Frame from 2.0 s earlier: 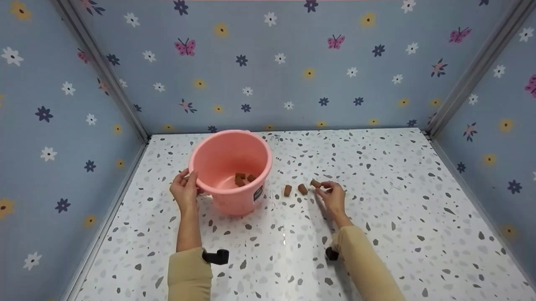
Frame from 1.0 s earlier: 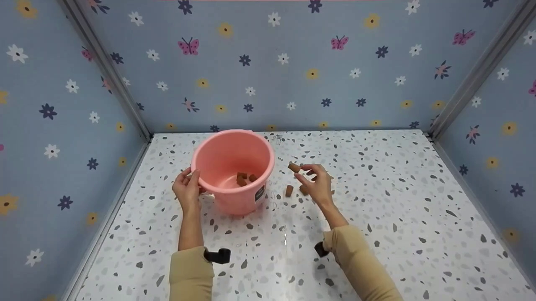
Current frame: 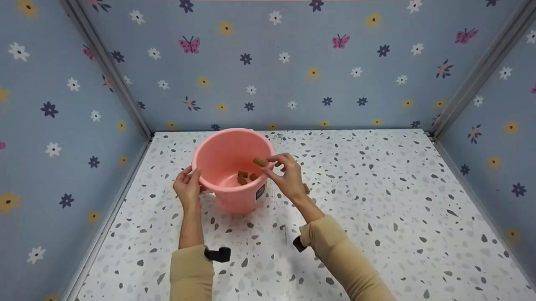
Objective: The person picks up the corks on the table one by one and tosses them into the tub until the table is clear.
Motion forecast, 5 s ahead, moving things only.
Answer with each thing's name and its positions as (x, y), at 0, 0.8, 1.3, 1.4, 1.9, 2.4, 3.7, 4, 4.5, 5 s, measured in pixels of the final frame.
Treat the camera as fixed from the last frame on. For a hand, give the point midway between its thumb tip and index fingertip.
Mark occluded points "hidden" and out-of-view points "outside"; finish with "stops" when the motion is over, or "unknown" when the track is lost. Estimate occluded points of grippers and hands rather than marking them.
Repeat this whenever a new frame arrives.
right hand: (258, 161) (258, 162) (270, 167) (273, 168) (283, 173) (293, 178) (301, 186) stops

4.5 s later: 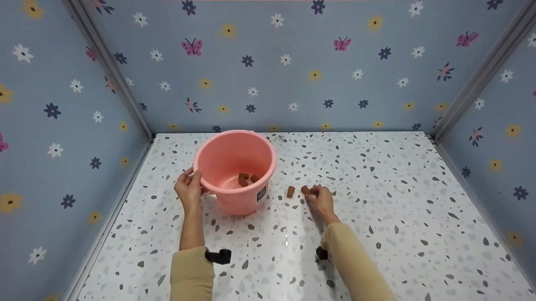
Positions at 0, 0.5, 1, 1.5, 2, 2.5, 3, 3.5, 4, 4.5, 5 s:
brown cork: (306, 191) (307, 192) (307, 192) (301, 191) (291, 188) (280, 183) (268, 173) (257, 162) hidden hidden hidden
right hand: (302, 189) (303, 190) (302, 190) (297, 189) (287, 188) (277, 181) (264, 171) (255, 161) (255, 159) (268, 155) (282, 160)

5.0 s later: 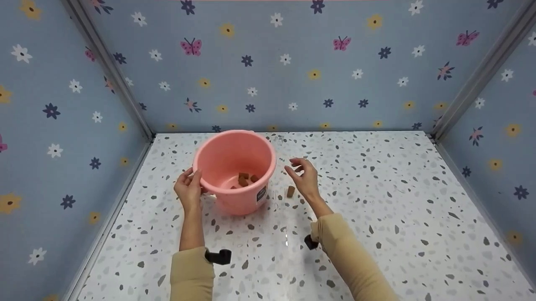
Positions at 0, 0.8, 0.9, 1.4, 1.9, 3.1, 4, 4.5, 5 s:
brown cork: (291, 191) (291, 191) (291, 191) (291, 192) (291, 191) (291, 183) (292, 168) (284, 160) (272, 157)
right hand: (282, 160) (286, 176) (286, 178) (285, 186) (285, 189) (286, 180) (286, 165) (278, 158) (267, 155)

